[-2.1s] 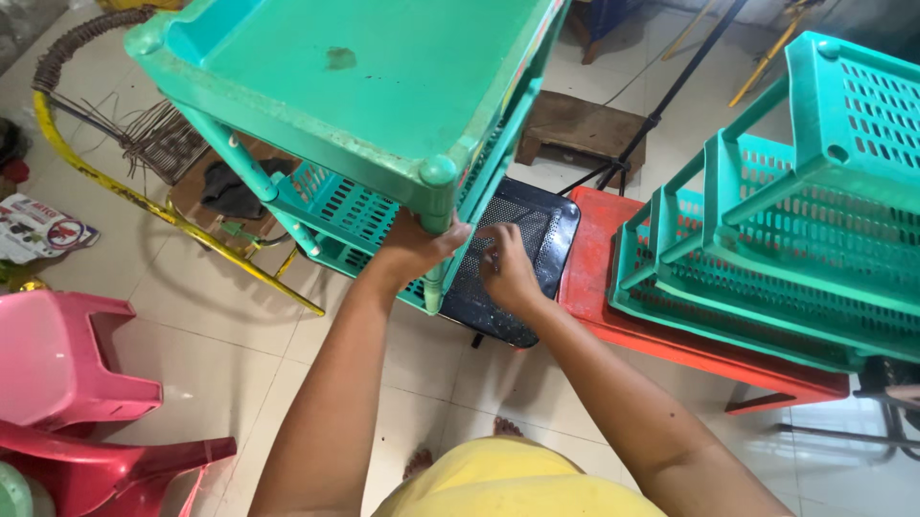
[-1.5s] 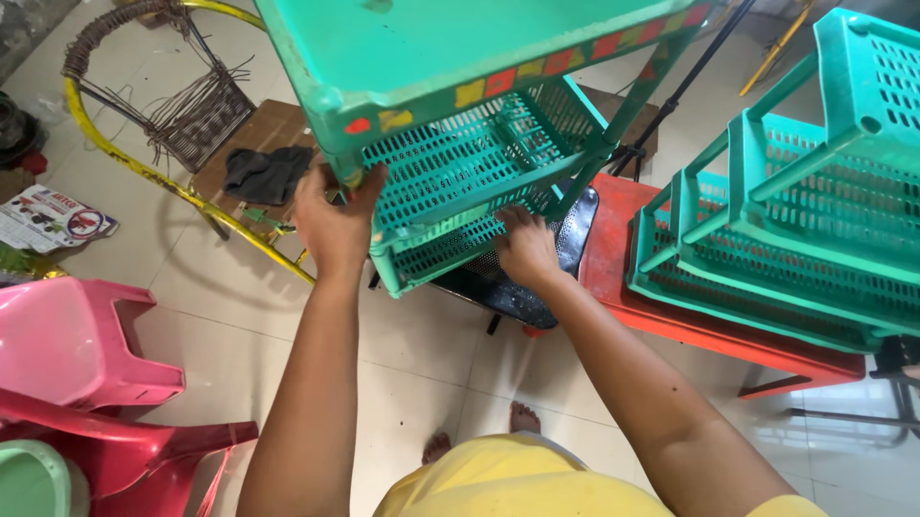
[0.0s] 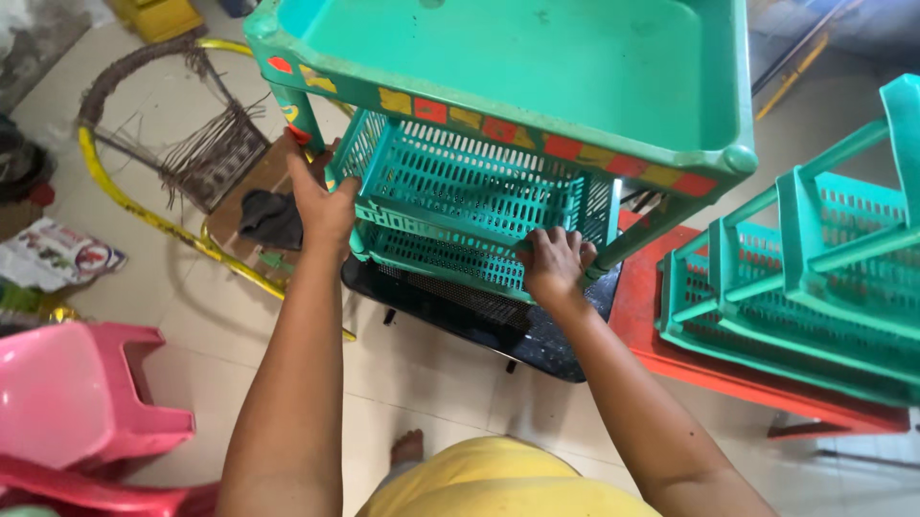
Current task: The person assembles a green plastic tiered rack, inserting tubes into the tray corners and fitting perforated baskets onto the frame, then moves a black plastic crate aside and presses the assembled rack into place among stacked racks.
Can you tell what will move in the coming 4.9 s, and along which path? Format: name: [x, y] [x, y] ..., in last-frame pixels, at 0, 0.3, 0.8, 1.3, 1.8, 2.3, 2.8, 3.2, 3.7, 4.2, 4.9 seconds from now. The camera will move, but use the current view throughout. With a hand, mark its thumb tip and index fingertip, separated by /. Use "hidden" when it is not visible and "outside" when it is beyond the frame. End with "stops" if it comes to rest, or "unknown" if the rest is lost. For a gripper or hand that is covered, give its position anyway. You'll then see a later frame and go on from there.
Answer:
green tiered rack with red and yellow stickers: [489, 136] [484, 136] [490, 126] [506, 138] [497, 152] [501, 156] [507, 158] [502, 161] [531, 149] [557, 137] [539, 135]
left hand: [355, 181]/[292, 131] [365, 174]/[301, 131] [560, 270]/[569, 243] [580, 293]/[578, 256] [579, 289]/[564, 257] [580, 288]/[568, 254] [592, 288]/[569, 251] [587, 280]/[566, 258] [626, 267]/[611, 230] [741, 156]/[730, 114] [794, 222]/[810, 181]
right hand: [522, 252]/[528, 237] [525, 271]/[536, 254] [622, 263]/[650, 236] [591, 222]/[613, 230] [581, 225]/[600, 230] [580, 240]/[597, 242] [588, 233]/[609, 232] [588, 238]/[610, 233] [603, 261]/[629, 220] [595, 221]/[611, 187] [666, 229]/[668, 222]

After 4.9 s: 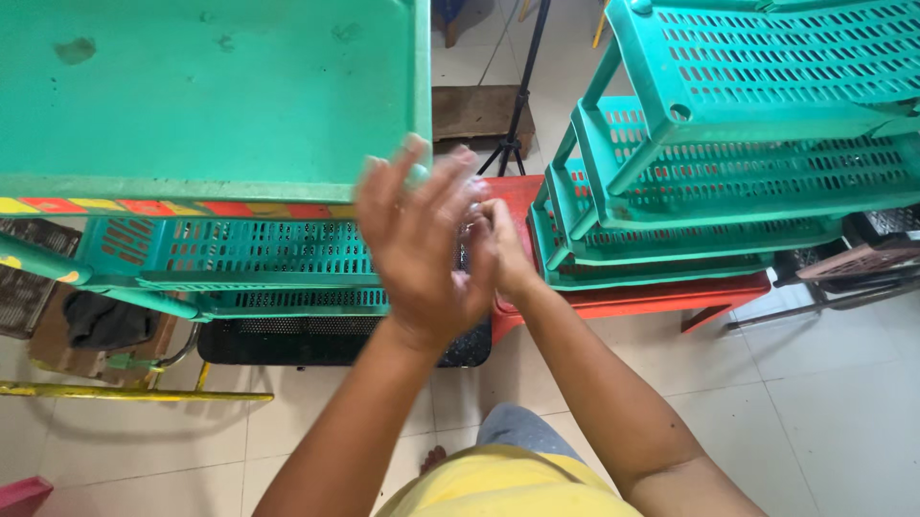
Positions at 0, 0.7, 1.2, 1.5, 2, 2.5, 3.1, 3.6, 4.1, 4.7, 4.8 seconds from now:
green tiered rack with red and yellow stickers: [237, 187] [282, 168] [305, 180] [299, 175] [248, 182] [248, 182] [285, 186] [310, 172] [324, 198] stops
left hand: [484, 227]/[475, 182] [444, 186]/[412, 172] [424, 204]/[411, 195] [425, 202]/[413, 194] [497, 176]/[461, 135] [267, 200]/[229, 145] [376, 195]/[348, 180] [410, 191]/[389, 177] [543, 298]/[537, 228] [646, 374]/[640, 322] [576, 378]/[561, 331]
right hand: [460, 221]/[464, 209] [426, 97]/[438, 70] [392, 81]/[387, 78] [396, 100]/[401, 78] [429, 132]/[441, 115] [449, 266]/[433, 216] [463, 264]/[467, 236] [482, 261]/[487, 240] [551, 294]/[563, 264] [611, 338]/[608, 322] [563, 349]/[558, 336]

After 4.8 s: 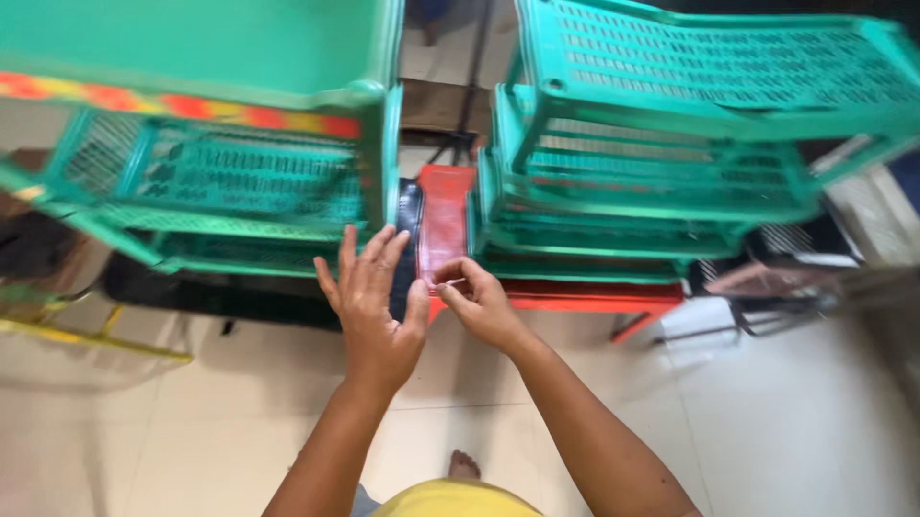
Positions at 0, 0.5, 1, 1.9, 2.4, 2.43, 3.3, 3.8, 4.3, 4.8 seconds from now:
dark cloth: [26, 237] [26, 237] [26, 237] [72, 236] outside outside outside outside hidden hidden
left hand: [416, 284]/[403, 236] outside outside outside outside outside outside outside [194, 324]/[213, 298] [408, 305]/[426, 282]
right hand: [439, 288]/[437, 277] [119, 319]/[119, 312] outside [47, 272]/[72, 260] outside outside outside [8, 234]/[18, 227] [315, 366]/[323, 356] [480, 352]/[487, 345]

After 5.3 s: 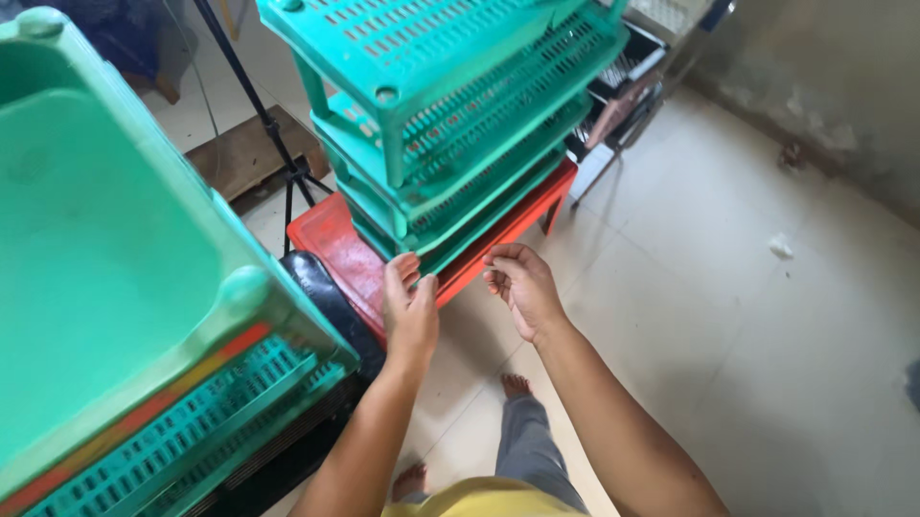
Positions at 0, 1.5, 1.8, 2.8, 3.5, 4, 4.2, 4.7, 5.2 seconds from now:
black and pink plastic crate: [621, 86] [621, 86] [621, 86] [569, 52] [607, 68] [648, 67] [656, 98] [640, 181] [606, 328]
left hand: [429, 274]/[411, 253] [625, 99]/[620, 101] [624, 82]/[616, 90] [581, 109]/[577, 116] [623, 123]/[622, 127] [659, 137]/[658, 141] [669, 167]/[668, 172] [682, 251]/[682, 251] [690, 379]/[685, 374]
right hand: [498, 259]/[496, 251] [663, 88]/[659, 90] [670, 65]/[664, 66] [623, 53]/[618, 62] [659, 72]/[653, 76] [707, 70]/[700, 73] [716, 93]/[708, 97] [692, 152]/[681, 156] [633, 254]/[624, 256]

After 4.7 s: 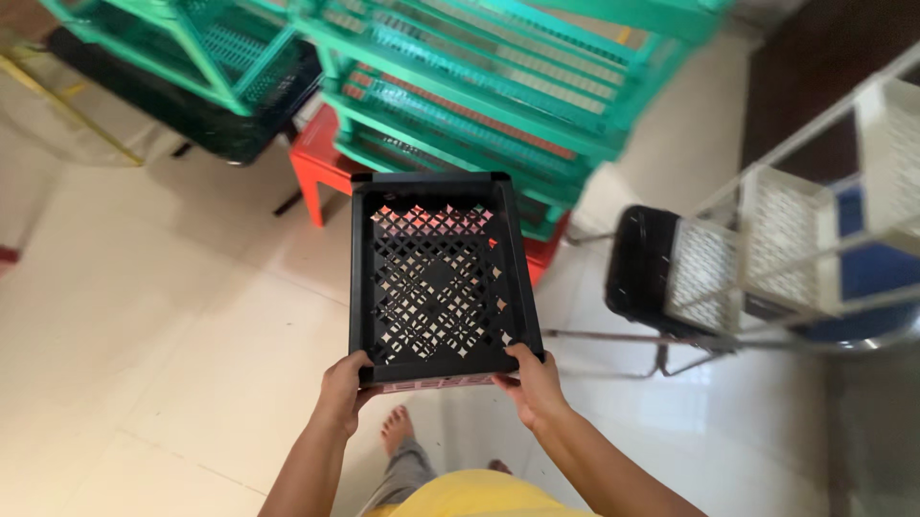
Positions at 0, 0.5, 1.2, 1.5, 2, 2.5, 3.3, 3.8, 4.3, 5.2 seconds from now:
black and pink plastic crate: [438, 280] [196, 231] outside outside outside outside outside outside outside outside
left hand: [366, 359]/[372, 364] [152, 341]/[166, 343] outside outside outside outside outside outside outside outside
right hand: [511, 347]/[513, 345] [311, 264]/[318, 265] [93, 115]/[106, 125] outside/[15, 52] outside outside outside outside outside outside

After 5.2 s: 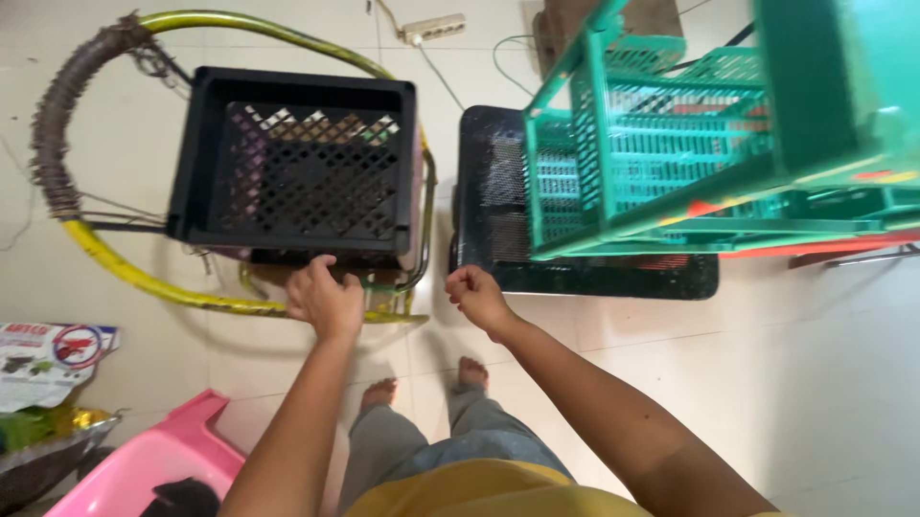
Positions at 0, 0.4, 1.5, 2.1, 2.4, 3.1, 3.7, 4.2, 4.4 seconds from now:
green tiered rack with red and yellow stickers: [719, 144] [719, 144] [719, 144] [719, 144] [751, 132] [705, 132] [704, 124] [747, 123] [747, 123]
yellow-framed chair with cardboard seat: [230, 172] [255, 167] [278, 163] [284, 190] stops
left hand: [351, 279]/[335, 266] [309, 317]/[292, 294] [321, 316]/[313, 300] [531, 279]/[520, 240] [660, 248]/[611, 202] [630, 208]/[610, 187] [690, 242]/[664, 233] outside outside
right hand: [453, 285]/[450, 285] [352, 318]/[358, 291] [361, 320]/[364, 303] [598, 320]/[595, 308] [753, 317]/[748, 306] [812, 285]/[833, 269] [842, 268]/[871, 249] outside outside

